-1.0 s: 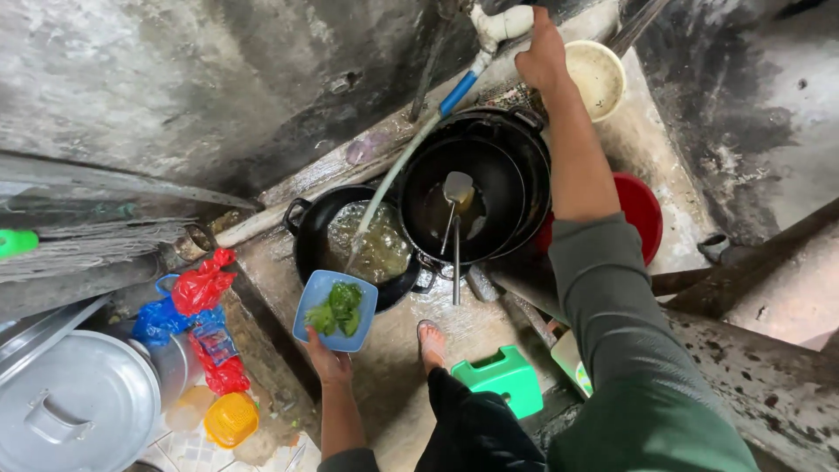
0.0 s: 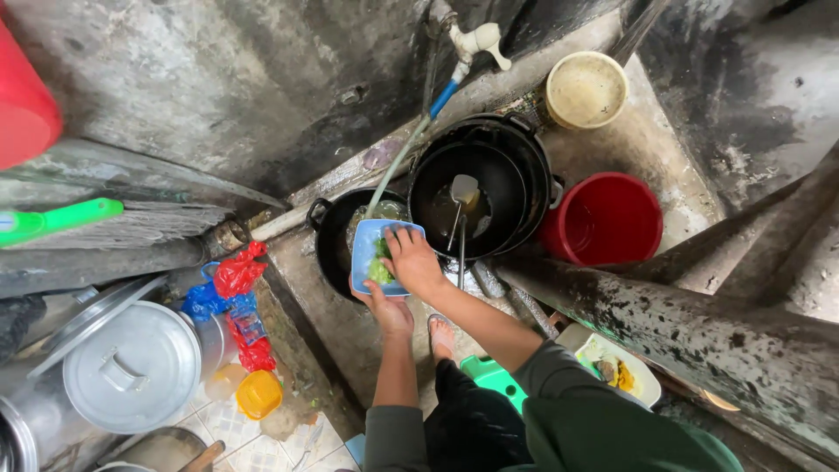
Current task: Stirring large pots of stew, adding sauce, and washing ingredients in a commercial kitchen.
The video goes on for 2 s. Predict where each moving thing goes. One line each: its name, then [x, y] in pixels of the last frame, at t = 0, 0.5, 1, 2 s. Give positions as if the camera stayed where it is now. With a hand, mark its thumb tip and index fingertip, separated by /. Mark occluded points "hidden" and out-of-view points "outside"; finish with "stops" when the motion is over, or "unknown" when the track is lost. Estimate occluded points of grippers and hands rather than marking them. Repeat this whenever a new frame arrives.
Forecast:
blue square plastic bowl: [384, 257] [401, 233] [409, 215] [275, 263]
green leafy vegetables: [380, 262] [400, 235] [402, 211] hidden
left hand: [364, 280]/[356, 268] [385, 255]/[367, 247] [407, 229]/[378, 223] [302, 290]/[244, 291]
right hand: [382, 258]/[387, 228] [395, 229]/[400, 213] [403, 211]/[404, 200] [301, 265]/[284, 272]

